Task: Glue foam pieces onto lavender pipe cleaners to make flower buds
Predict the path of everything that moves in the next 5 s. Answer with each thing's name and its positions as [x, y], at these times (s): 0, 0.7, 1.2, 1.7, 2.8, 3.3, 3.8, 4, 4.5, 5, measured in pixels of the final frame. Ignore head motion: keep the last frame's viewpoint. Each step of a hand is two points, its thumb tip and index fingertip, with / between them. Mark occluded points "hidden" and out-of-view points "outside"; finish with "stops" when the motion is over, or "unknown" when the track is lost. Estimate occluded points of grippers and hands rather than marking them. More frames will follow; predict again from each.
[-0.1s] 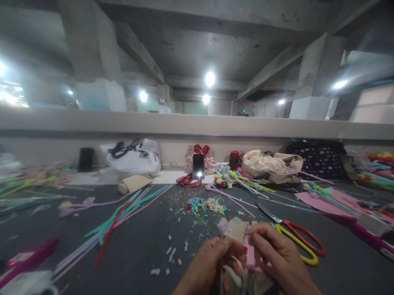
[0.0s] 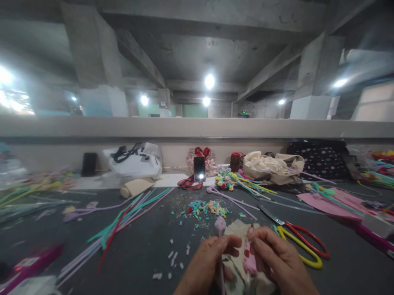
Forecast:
lavender pipe cleaner with bud: [221, 250] [219, 250] [213, 250] [222, 241] [222, 242] [228, 261] [234, 266] [232, 269] [231, 272] [227, 276]
left hand: [228, 235]/[240, 246] [226, 234]/[236, 241] [219, 236]/[230, 244] [232, 234]/[236, 236] [224, 238]/[222, 247] [232, 271]/[227, 277] [234, 277]/[230, 285] [231, 275]/[229, 287] [231, 276]/outside unknown
right hand: [253, 241]/[251, 253] [249, 239]/[244, 249] [243, 245]/[250, 260] [225, 258]/[224, 264] [224, 269]/[220, 278] [245, 259]/[234, 229] [245, 274]/[234, 248] [242, 274]/[231, 253] [238, 268]/[229, 254] [245, 245]/[233, 240]

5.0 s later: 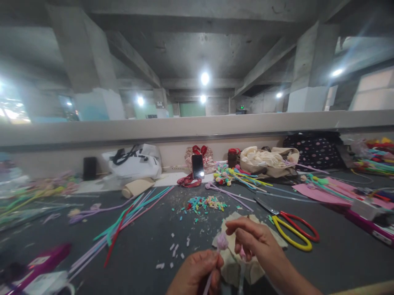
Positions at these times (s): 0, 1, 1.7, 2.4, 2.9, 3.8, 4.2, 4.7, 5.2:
lavender pipe cleaner with bud: [221, 260] [215, 267] [211, 264] [212, 268] [213, 271] [149, 283] [143, 257] [137, 259] [145, 259]
right hand: [237, 232]/[226, 229] [232, 261]/[221, 243] [229, 252]/[221, 236] [226, 268]/[216, 237] [228, 256]/[219, 237] [210, 273]/[211, 280] [208, 250]/[215, 258] [163, 263]/[164, 270] [184, 244]/[182, 253]

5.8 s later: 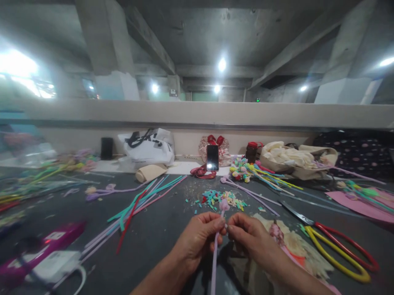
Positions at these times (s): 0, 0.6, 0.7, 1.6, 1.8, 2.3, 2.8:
lavender pipe cleaner with bud: [217, 239] [219, 241] [218, 242] [219, 251] [230, 254] [254, 263] [254, 261]
pink hot glue gun: [288, 252] [288, 252] [288, 252] [288, 252] [281, 255] [290, 258] [333, 239]
small lavender foam piece: [226, 226] [227, 227] [226, 228] [230, 230] [241, 233] hidden hidden
left hand: [226, 220]/[223, 225] [226, 221]/[226, 240] [225, 222]/[225, 241] [230, 227]/[228, 245] [241, 228]/[243, 247] [265, 245]/[266, 255] [265, 245]/[266, 256]
right hand: [227, 226]/[230, 235] [228, 226]/[229, 235] [228, 226]/[230, 235] [274, 235]/[275, 245] [299, 271]/[297, 264] [308, 272]/[307, 269] [343, 239]/[327, 241]

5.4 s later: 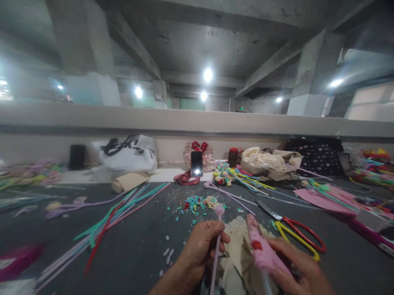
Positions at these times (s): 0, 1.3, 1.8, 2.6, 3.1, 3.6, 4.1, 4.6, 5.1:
lavender pipe cleaner with bud: [217, 244] [231, 259] [233, 259] [232, 261] [232, 259] [233, 260] [235, 260] [218, 246] [156, 255]
pink hot glue gun: [263, 252] [252, 267] stops
left hand: [225, 222]/[225, 237] [239, 254]/[238, 268] [240, 260]/[238, 272] [241, 261]/[239, 272] [239, 261]/[237, 270] [242, 258]/[245, 273] [242, 259]/[245, 274] [228, 229]/[230, 239] [176, 221]/[174, 227]
right hand: [270, 268]/[262, 252] [257, 237]/[259, 246] [252, 246]/[255, 257] [250, 246]/[252, 257] [254, 242]/[249, 250] [250, 268]/[241, 242] [247, 269]/[244, 258] [261, 229]/[256, 221] [260, 241]/[255, 231]

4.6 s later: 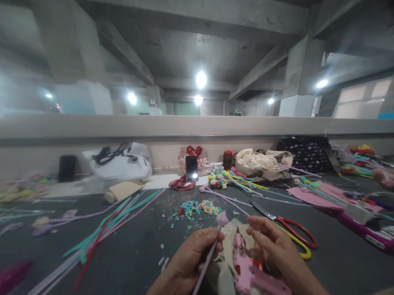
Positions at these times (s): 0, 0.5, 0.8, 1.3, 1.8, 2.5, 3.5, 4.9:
lavender pipe cleaner with bud: [211, 250] [147, 264] [114, 274] [128, 277] [126, 286] [168, 267] [200, 258] [195, 256]
small lavender foam piece: hidden hidden hidden hidden hidden [187, 242] [213, 240] hidden
left hand: [220, 232]/[223, 242] [168, 228]/[166, 234] [155, 215]/[156, 218] [157, 221]/[157, 226] [157, 225]/[158, 231] [187, 236]/[183, 243] [213, 235]/[212, 251] [203, 232]/[208, 236]
right hand: [253, 230]/[249, 222] [252, 242]/[248, 232] [239, 246]/[235, 238] [182, 261]/[175, 270] [169, 259]/[164, 265] [190, 240]/[190, 248] [214, 239]/[216, 245] [215, 242]/[217, 247]

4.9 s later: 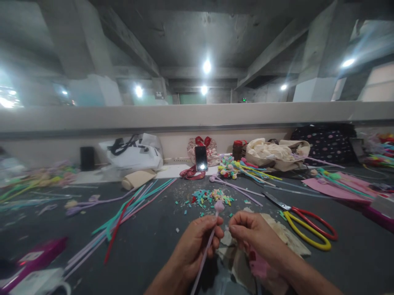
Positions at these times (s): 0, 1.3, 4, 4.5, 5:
lavender pipe cleaner with bud: [210, 240] [212, 256] [224, 250] [224, 249] [211, 253]
left hand: [218, 219]/[222, 222] [230, 228]/[227, 236] [231, 238]/[235, 248] [229, 240]/[235, 249] [226, 225]/[226, 235]
right hand: [229, 229]/[231, 234] [264, 234]/[267, 243] unknown

